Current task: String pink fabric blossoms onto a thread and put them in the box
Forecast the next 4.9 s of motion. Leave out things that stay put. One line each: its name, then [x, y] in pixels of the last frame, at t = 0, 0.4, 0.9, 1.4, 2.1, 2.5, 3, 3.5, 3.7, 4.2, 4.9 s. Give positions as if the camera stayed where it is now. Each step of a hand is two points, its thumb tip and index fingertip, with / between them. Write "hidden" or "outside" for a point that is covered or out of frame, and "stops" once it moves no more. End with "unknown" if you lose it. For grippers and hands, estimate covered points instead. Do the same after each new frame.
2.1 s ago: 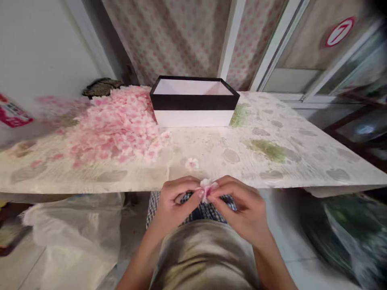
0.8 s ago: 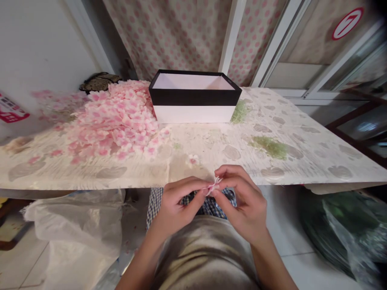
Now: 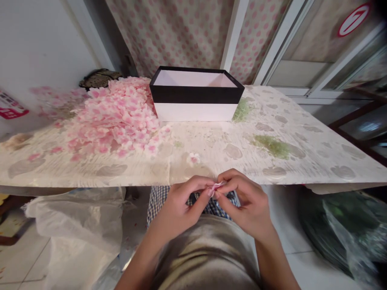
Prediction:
pink fabric blossom: [215, 188] [223, 195] [241, 187] [229, 187] [221, 211] [222, 212] [225, 213] [194, 172] [187, 169] [189, 162] [196, 164]
pink fabric blossom on a thin stem: [193, 159] [193, 159] [193, 159] [195, 159] [212, 183] [212, 184] [215, 182] [181, 161] [175, 159] [182, 153] [187, 156]
left hand: [210, 192]/[217, 185] [210, 202]/[226, 201] [184, 163]/[189, 162] [202, 166]/[202, 170] [218, 194]/[206, 206] [217, 194]/[208, 207] [224, 198]/[214, 212] [190, 170]/[193, 178] [182, 168]/[184, 177] [187, 162]/[189, 167] [152, 151]/[148, 143]
right hand: [219, 193]/[220, 197] [226, 195]/[220, 187] [241, 186]/[239, 187] [229, 187]/[225, 186] [224, 203]/[218, 212] [226, 206]/[220, 213] [228, 206]/[224, 212] [191, 148]/[188, 151] [180, 149]/[180, 149] [209, 147]/[206, 149] [216, 149]/[217, 149]

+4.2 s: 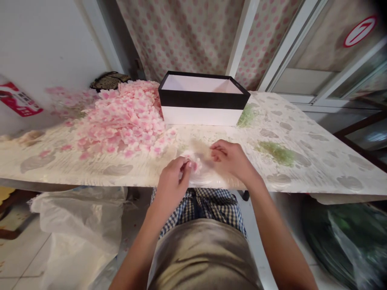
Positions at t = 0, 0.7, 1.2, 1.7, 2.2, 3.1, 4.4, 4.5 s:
pink fabric blossom: hidden [157, 149] [180, 165] [191, 173] [199, 181] [201, 181] [226, 188] [228, 188]
left hand: [192, 165]/[193, 169] [157, 153]/[154, 145] [183, 169]/[171, 149] [193, 182]/[184, 157] [175, 163]/[167, 151] [201, 183]/[203, 179] [188, 173]/[189, 174] [193, 173]/[195, 173]
right hand: [214, 151]/[211, 153] [221, 153]/[222, 153] [203, 182]/[204, 183] [197, 186]/[200, 188] [201, 186]/[204, 188] [203, 188]/[207, 192] [223, 188]/[226, 187] [226, 187]/[228, 186]

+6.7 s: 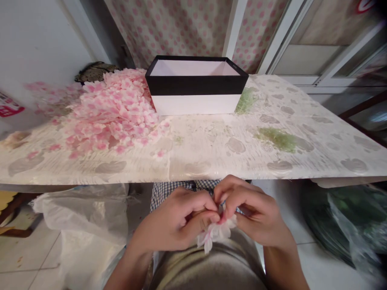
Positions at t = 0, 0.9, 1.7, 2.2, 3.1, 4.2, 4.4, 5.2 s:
pink fabric blossom: [207, 238] [231, 147] hidden hidden hidden hidden hidden hidden
pink fabric blossom: [224, 226] [231, 129] hidden hidden hidden hidden hidden hidden
pink fabric blossom: [161, 153] [161, 153] [161, 153] [161, 153] [180, 162] [179, 156] [178, 160] [207, 178]
left hand: [217, 214]/[213, 224] [156, 163]/[176, 162] [156, 136]/[158, 137] unknown
right hand: [223, 211]/[223, 222] [232, 134]/[228, 139] [188, 119]/[178, 122] [178, 141]/[178, 145] [210, 153]/[207, 156] [209, 151]/[211, 150] [211, 146]/[212, 145] [209, 186]/[208, 188]

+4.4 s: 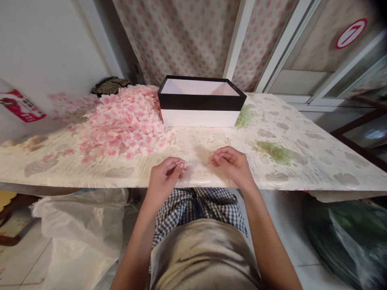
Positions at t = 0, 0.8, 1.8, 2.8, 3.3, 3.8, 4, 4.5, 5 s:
pink fabric blossom: [183, 168] [211, 184] [226, 195] [214, 196] [210, 197] [214, 204] [214, 203] [212, 195] [214, 194]
left hand: [184, 164]/[183, 165] [209, 188]/[209, 190] [129, 160]/[126, 158] [201, 189]/[212, 189] [205, 195]/[208, 178] [205, 200]/[206, 184] [204, 195]/[206, 182] [207, 192]/[208, 178] [209, 189]/[204, 176]
right hand: [214, 156]/[215, 155] [213, 192]/[212, 193] [222, 194]/[223, 197] [210, 200]/[212, 200] [211, 203]/[215, 201] [210, 210]/[215, 206] [211, 208]/[214, 208] [211, 202]/[213, 203] [213, 201]/[215, 205]

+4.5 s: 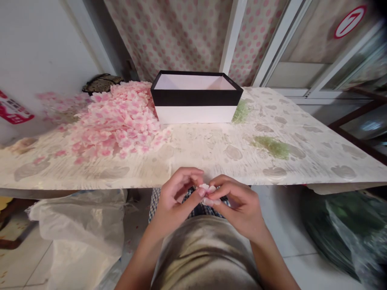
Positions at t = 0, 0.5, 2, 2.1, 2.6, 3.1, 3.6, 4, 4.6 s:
pink fabric blossom: [209, 193] [210, 192] [238, 164] [238, 163] [241, 163] [235, 206] [231, 223] [228, 225] [190, 172]
left hand: [203, 190]/[204, 176] [205, 188]/[200, 174] [196, 138]/[202, 136] [202, 137]/[207, 136] [209, 124]/[209, 126] [218, 190]/[223, 191] [222, 215]/[223, 219] [224, 223]/[222, 233] [187, 175]/[191, 173]
right hand: [208, 201]/[210, 202] [210, 199]/[212, 203] [238, 166]/[235, 163] [238, 165]/[236, 163] [239, 163]/[238, 161] [235, 199]/[233, 207] [228, 213]/[227, 224] [223, 219]/[226, 229] [213, 159]/[208, 157]

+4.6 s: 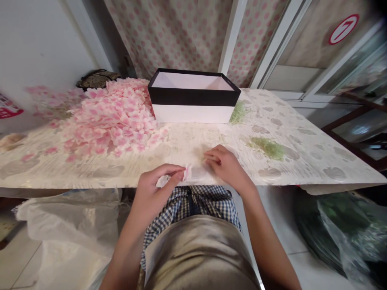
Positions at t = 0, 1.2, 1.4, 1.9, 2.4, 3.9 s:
pink fabric blossom: [186, 172] [192, 148] stops
pink fabric blossom: hidden hidden hidden [148, 139] [165, 156] [216, 227]
left hand: [183, 175]/[187, 173] [156, 144]/[159, 139] [152, 138]/[154, 142] [148, 137]/[147, 139] [164, 152]/[163, 160] [209, 225]/[214, 228]
right hand: [210, 159]/[204, 158] [215, 156]/[214, 154] [214, 156]/[215, 156] [214, 159]/[214, 157] [208, 166]/[209, 165] [223, 224]/[223, 240]

